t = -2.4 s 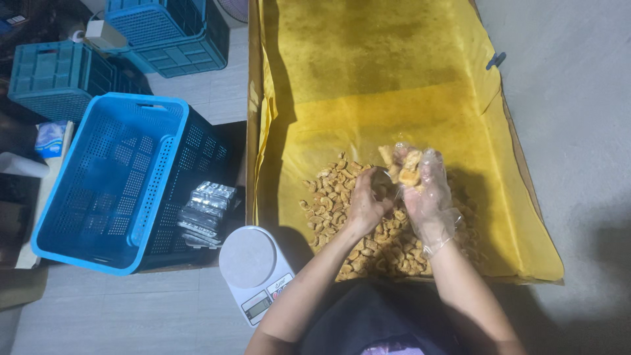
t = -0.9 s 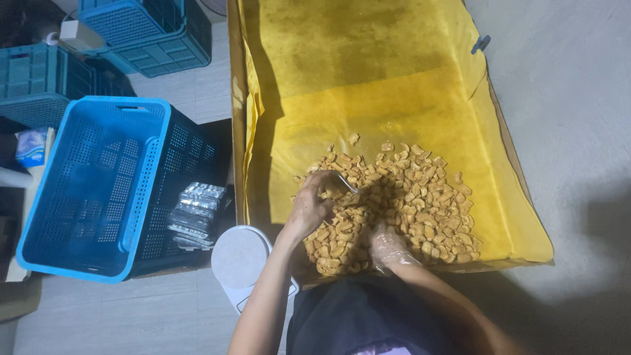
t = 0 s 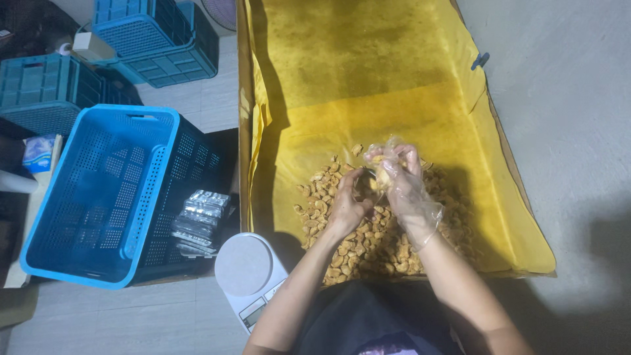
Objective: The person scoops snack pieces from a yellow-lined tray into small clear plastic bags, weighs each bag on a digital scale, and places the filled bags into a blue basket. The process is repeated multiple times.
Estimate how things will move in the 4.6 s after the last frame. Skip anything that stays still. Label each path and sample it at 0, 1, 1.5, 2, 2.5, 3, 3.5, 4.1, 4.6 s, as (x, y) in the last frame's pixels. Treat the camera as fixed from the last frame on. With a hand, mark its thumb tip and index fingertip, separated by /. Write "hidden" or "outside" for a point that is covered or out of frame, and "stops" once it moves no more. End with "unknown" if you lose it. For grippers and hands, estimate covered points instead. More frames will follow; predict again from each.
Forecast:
clear plastic snack pouch: (368, 186) (361, 205) (360, 190) (370, 191) (356, 192) (308, 206) (239, 248) (211, 276) (184, 291)
left hand: (371, 203)/(361, 170) (355, 209)/(360, 178) (360, 201)/(356, 175) (367, 202)/(367, 175) (344, 200)/(349, 177) (297, 210)/(302, 189) (220, 262)/(220, 237) (179, 282)/(176, 263) (171, 296)/(162, 271)
right hand: (387, 159)/(392, 150) (425, 229)/(438, 215) (420, 219)/(427, 206) (388, 160)/(392, 142) (378, 158)/(377, 144) (365, 166)/(368, 157) (318, 186)/(323, 170) (295, 204)/(295, 194) (296, 200)/(296, 192)

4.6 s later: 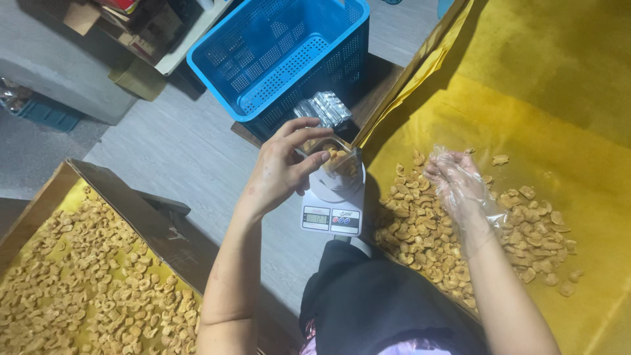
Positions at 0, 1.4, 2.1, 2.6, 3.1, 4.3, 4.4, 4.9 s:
clear plastic snack pouch: (337, 163) (469, 113) (526, 139) (474, 240) (446, 243) (416, 234) (417, 231) (429, 240)
left hand: (328, 158)/(330, 134) (486, 57)/(498, 62) (537, 131)/(577, 79) (503, 188)/(491, 179) (471, 193)/(470, 179) (408, 180)/(397, 169) (408, 174)/(396, 167) (455, 191)/(438, 181)
right hand: (441, 160)/(445, 153) (477, 169)/(468, 150) (521, 192)/(503, 174) (530, 196)/(513, 183) (498, 203)/(476, 184) (466, 198)/(459, 192) (467, 197)/(455, 195) (505, 201)/(493, 169)

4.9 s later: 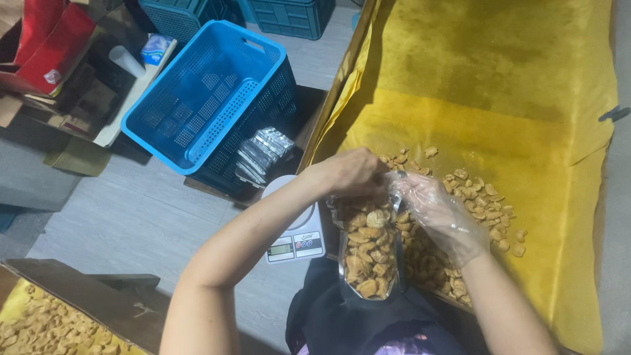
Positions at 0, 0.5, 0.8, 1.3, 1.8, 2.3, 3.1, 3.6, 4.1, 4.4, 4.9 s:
clear plastic snack pouch: (370, 239) (336, 205) (255, 139) (219, 84) (286, 96) hidden hidden hidden hidden hidden hidden
clear plastic snack pouch: hidden hidden hidden hidden hidden hidden hidden (270, 169) (281, 149) (385, 187) (401, 169)
left hand: (384, 190)/(371, 185) (308, 174)/(317, 167) (233, 126)/(239, 108) (210, 85)/(211, 68) (288, 101)/(279, 81) (294, 93)/(291, 90) (242, 151)/(242, 155) (264, 181)/(263, 182) (306, 168)/(308, 166) (386, 205)/(379, 208) (385, 187)/(389, 191)
right hand: (407, 187)/(395, 163) (334, 148)/(332, 159) (266, 101)/(261, 100) (226, 68)/(218, 64) (281, 78)/(279, 73) (278, 59)/(278, 55) (262, 134)/(262, 132) (272, 158)/(272, 157) (340, 160)/(336, 156) (385, 193)/(375, 193) (394, 191)/(388, 188)

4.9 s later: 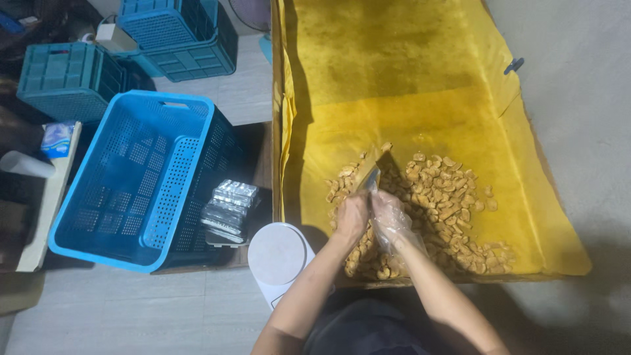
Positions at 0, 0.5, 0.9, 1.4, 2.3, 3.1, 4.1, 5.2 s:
clear plastic snack pouch: (370, 176) (379, 168) (383, 172) (374, 186) (384, 176) (381, 168) (314, 172) (384, 187)
left hand: (362, 198)/(367, 200) (381, 190)/(387, 175) (377, 191)/(357, 164) (325, 194)/(321, 183) (337, 170)/(330, 166) (369, 169)/(380, 162) (298, 185)/(306, 158) (387, 201)/(382, 171)
right hand: (372, 198)/(365, 198) (390, 183)/(387, 189) (394, 169)/(393, 168) (411, 182)/(402, 174) (420, 189)/(414, 184) (385, 168)/(379, 150) (368, 232)/(348, 202) (435, 162)/(430, 152)

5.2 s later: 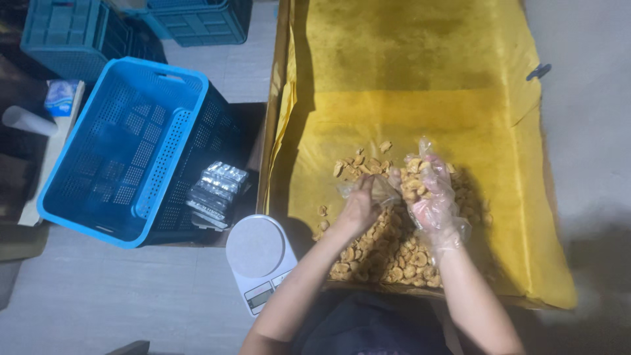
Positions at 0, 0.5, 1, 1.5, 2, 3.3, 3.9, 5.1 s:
clear plastic snack pouch: (375, 190) (398, 192) (349, 171) (360, 190) (390, 197) (377, 170) (347, 170) (394, 181)
left hand: (375, 206)/(374, 174) (400, 207)/(399, 181) (346, 190)/(348, 155) (351, 201)/(363, 171) (379, 212)/(391, 185) (365, 176)/(372, 158) (335, 175)/(343, 157) (382, 193)/(391, 163)
right hand: (428, 175)/(426, 161) (442, 158)/(428, 148) (338, 249)/(338, 241) (363, 233)/(366, 216) (415, 214)/(414, 199) (379, 217)/(375, 205) (327, 262)/(323, 256) (417, 232)/(440, 211)

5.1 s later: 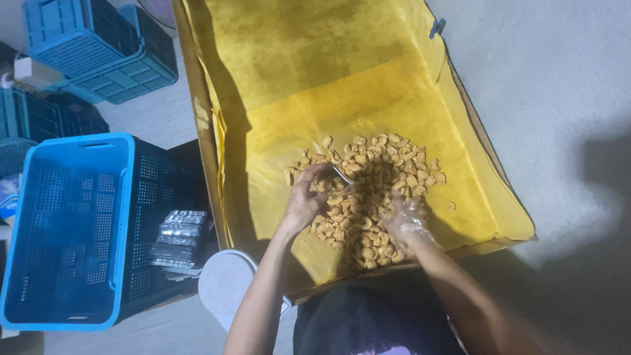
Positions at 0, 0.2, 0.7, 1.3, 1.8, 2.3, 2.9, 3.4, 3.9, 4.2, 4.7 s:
clear plastic snack pouch: (333, 181) (337, 189) (354, 187) (359, 181) (364, 195) (357, 190) (362, 186) (360, 193) (324, 203) (259, 248) (190, 312)
left hand: (325, 196)/(325, 165) (323, 211)/(325, 174) (354, 204)/(348, 174) (365, 199)/(357, 164) (357, 195)/(358, 165) (350, 204)/(352, 178) (361, 198)/(358, 171) (347, 200)/(351, 174) (312, 213)/(315, 189) (242, 269)/(242, 239) (159, 336)/(148, 309)
right hand: (381, 218)/(398, 192) (388, 222)/(396, 197) (410, 181)/(410, 153) (370, 175)/(384, 136) (434, 148)/(435, 136) (411, 212)/(415, 186) (421, 190)/(415, 168) (434, 161)/(425, 145) (397, 205)/(393, 193) (324, 206)/(315, 195) (261, 243)/(251, 236)

